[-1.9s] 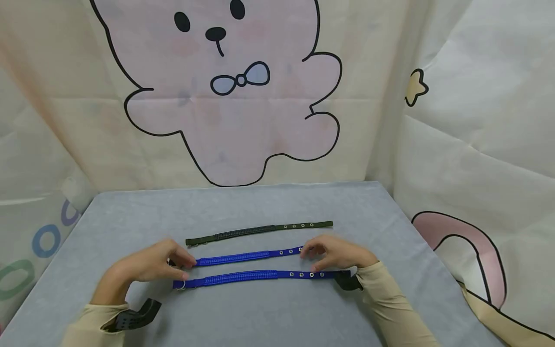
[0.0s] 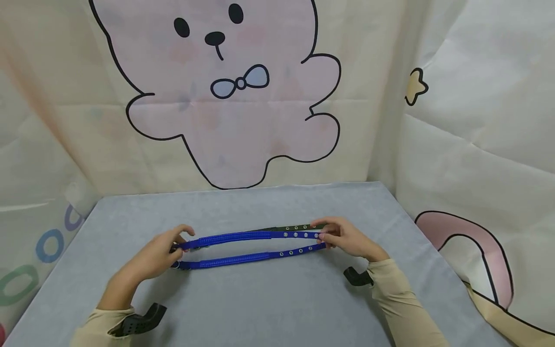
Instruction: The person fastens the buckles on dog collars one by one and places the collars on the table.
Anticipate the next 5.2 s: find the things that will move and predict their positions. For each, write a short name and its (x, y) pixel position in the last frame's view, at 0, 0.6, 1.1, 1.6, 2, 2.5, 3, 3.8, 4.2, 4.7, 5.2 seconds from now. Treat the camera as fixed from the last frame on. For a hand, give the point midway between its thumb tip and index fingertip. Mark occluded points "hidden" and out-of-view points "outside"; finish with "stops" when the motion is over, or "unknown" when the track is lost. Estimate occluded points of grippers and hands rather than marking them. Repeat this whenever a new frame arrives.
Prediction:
blue dog collar: (258, 234) (254, 219) (252, 228) (253, 241) (259, 251) (259, 270) (264, 289) (265, 298) (256, 293) stops
left hand: (190, 245) (181, 228) (177, 214) (191, 217) (207, 226) (222, 232) (239, 239) (253, 250) (254, 252) (262, 262) (271, 273)
right hand: (319, 232) (327, 218) (327, 220) (314, 219) (306, 225) (295, 227) (281, 242) (275, 266) (273, 268) (269, 269) (264, 267)

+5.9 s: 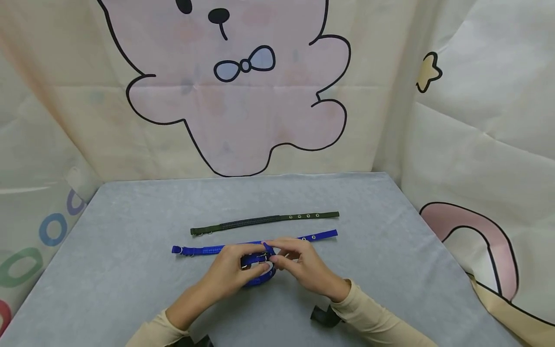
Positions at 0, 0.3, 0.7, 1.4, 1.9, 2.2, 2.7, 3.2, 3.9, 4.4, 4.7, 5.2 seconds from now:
blue dog collar: (259, 280) (257, 277) (252, 280) (252, 288) (251, 293) (253, 286) (248, 288) (253, 288) (247, 293) (243, 288) (246, 282) (251, 279)
left hand: (275, 260) (272, 255) (269, 252) (262, 246) (261, 247) (265, 246) (267, 251) (273, 265) (271, 258) (268, 254) (267, 253) (266, 262)
right hand: (271, 253) (274, 249) (274, 247) (274, 247) (272, 251) (272, 249) (268, 250) (265, 258) (268, 252) (267, 249) (267, 245) (272, 237)

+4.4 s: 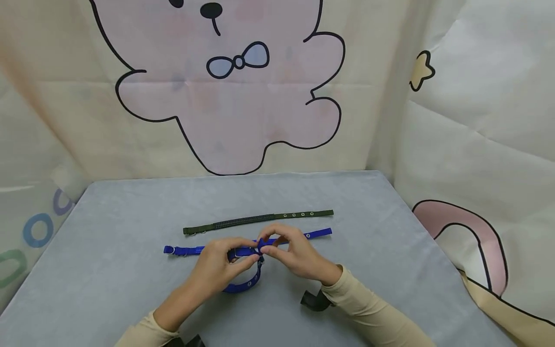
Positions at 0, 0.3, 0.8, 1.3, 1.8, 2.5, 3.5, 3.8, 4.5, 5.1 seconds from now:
blue dog collar: (237, 288) (239, 281) (244, 278) (240, 284) (235, 283) (237, 274) stops
right hand: (261, 248) (261, 244) (266, 237) (259, 252) (261, 238) (270, 228) (267, 232) (269, 231) (263, 238) (261, 241)

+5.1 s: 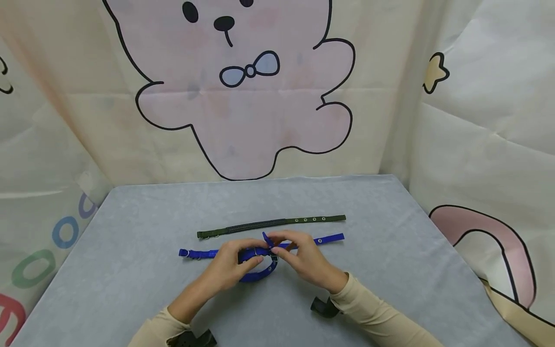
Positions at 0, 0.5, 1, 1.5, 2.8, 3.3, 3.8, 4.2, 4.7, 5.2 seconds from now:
left hand: (270, 254) (266, 249) (264, 250) (263, 250) (257, 241) (253, 238) (249, 242) (247, 242) stops
right hand: (271, 245) (274, 244) (273, 248) (272, 249) (273, 239) (276, 237) stops

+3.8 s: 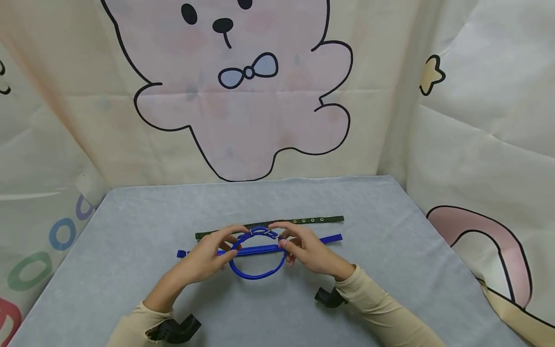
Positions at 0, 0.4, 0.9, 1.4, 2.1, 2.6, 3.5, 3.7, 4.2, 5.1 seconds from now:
blue dog collar: (256, 277) (253, 280) (252, 285) (252, 282) (254, 282) (253, 283) (217, 299) (209, 302) (176, 319) (132, 322)
left hand: (247, 243) (245, 243) (243, 240) (243, 239) (243, 239) (243, 237) (211, 247) (201, 252) (171, 266) (130, 274)
right hand: (276, 236) (274, 237) (275, 238) (277, 238) (275, 240) (276, 238) (246, 254) (238, 258) (212, 272) (168, 278)

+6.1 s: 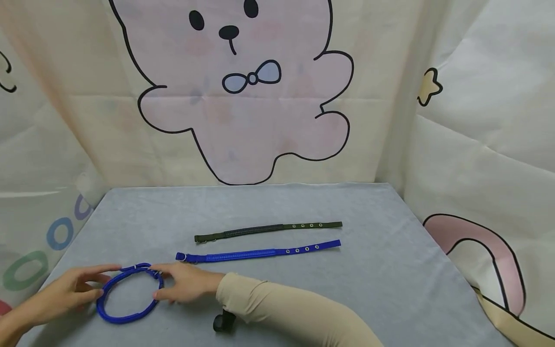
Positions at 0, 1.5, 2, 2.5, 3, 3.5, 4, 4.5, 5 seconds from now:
blue dog collar: (124, 320) (159, 287) stops
left hand: (114, 281) (188, 233) (216, 226) (224, 224) (208, 227) (197, 255) (189, 259) (194, 259) (204, 242)
right hand: (151, 283) (247, 243) (285, 218) (299, 217) (318, 219) (327, 240) (330, 246) (324, 232) (313, 225)

